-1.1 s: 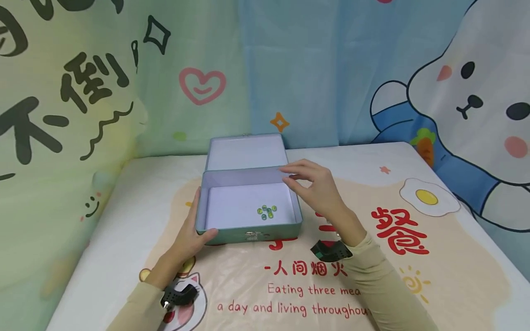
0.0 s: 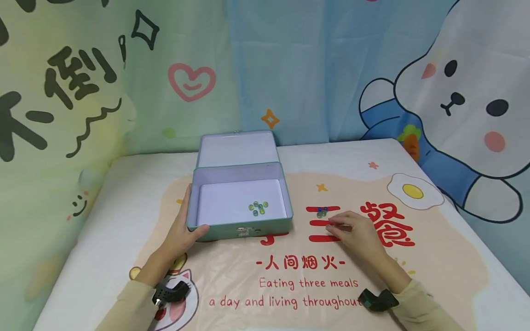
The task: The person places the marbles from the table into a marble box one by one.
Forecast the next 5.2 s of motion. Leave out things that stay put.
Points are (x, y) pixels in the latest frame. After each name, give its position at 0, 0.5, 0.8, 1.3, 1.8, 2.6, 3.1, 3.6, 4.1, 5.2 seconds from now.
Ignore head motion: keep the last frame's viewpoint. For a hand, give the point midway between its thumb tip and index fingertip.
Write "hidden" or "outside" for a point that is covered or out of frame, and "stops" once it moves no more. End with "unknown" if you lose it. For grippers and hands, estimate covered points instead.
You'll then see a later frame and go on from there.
clear whitish glass marble: (328, 227) (327, 226) (326, 225) (325, 221) (321, 210) (290, 192) (263, 180) (260, 183) (260, 194) hidden
right hand: (332, 224) (329, 226) (329, 227) (327, 222) (325, 208) (294, 191) (269, 179) (264, 183) (264, 193) (266, 202)

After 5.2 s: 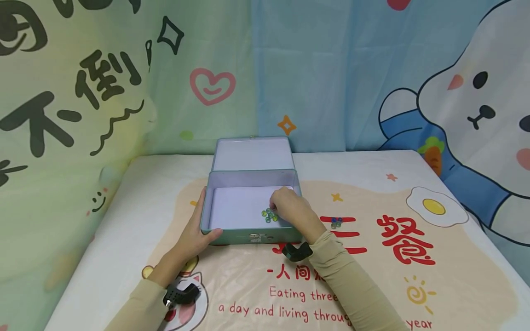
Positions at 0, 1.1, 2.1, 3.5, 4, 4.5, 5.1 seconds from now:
dark blue glass marble: (340, 220) (340, 220) (340, 220) (341, 219) (340, 219) (339, 217) (340, 208)
right hand: (280, 209) (275, 189) (339, 179) (344, 218) (343, 220) (343, 216) (343, 208)

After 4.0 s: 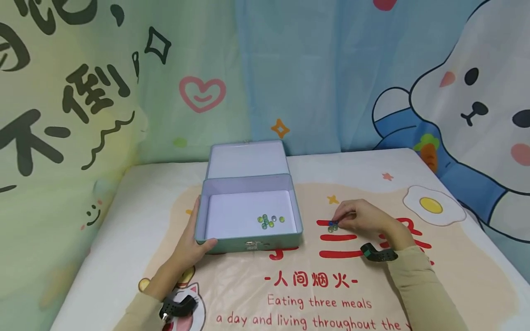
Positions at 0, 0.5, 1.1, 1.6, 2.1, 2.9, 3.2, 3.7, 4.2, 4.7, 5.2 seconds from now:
dark blue glass marble: (335, 222) (334, 220) (335, 211) (336, 207) (330, 196) (316, 195) (305, 186) (290, 179) (280, 185) (274, 194) (271, 200)
right hand: (339, 222) (339, 219) (338, 210) (339, 207) (332, 197) (319, 193) (308, 186) (294, 178) (284, 185) (278, 193) (276, 202)

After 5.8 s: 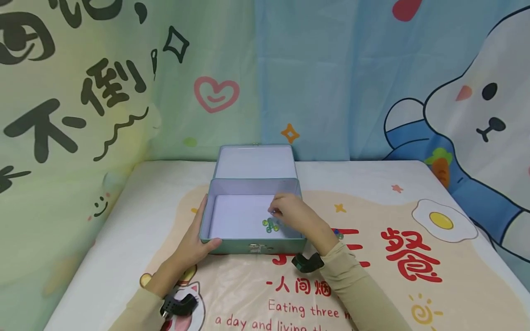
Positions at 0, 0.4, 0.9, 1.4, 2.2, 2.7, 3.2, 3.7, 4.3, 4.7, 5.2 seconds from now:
dark blue glass marble: (272, 211) (273, 215) (274, 219) hidden hidden hidden (276, 222) stops
right hand: (278, 213) (280, 216) (280, 220) (281, 222) (281, 222) (276, 220) (270, 210) (280, 200) (318, 186) (340, 200) (343, 214)

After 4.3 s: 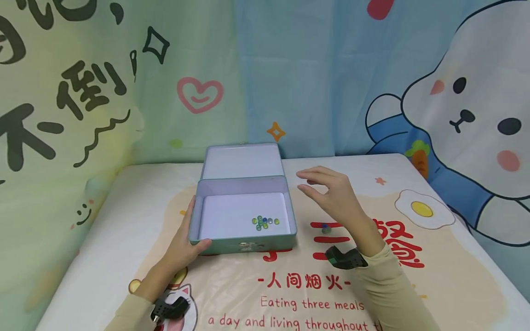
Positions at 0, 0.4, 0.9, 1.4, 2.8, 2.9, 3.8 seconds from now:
right hand: (303, 182) (325, 195) (330, 209) (332, 220) (332, 228) stops

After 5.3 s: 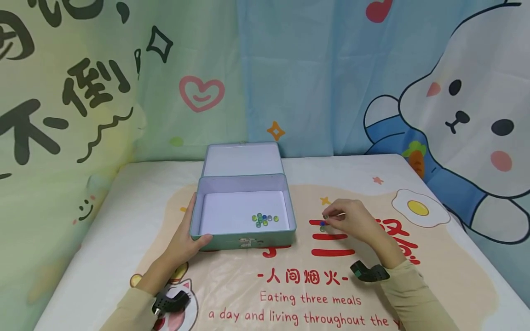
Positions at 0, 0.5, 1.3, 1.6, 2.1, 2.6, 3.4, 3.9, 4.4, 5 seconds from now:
green glass marble: (325, 218) (318, 204) (300, 186) (290, 178) (285, 174) (270, 184) (260, 211) (261, 216) stops
right hand: (329, 217) (323, 206) (305, 187) (296, 179) (291, 176) (276, 186) (264, 212) (268, 216) stops

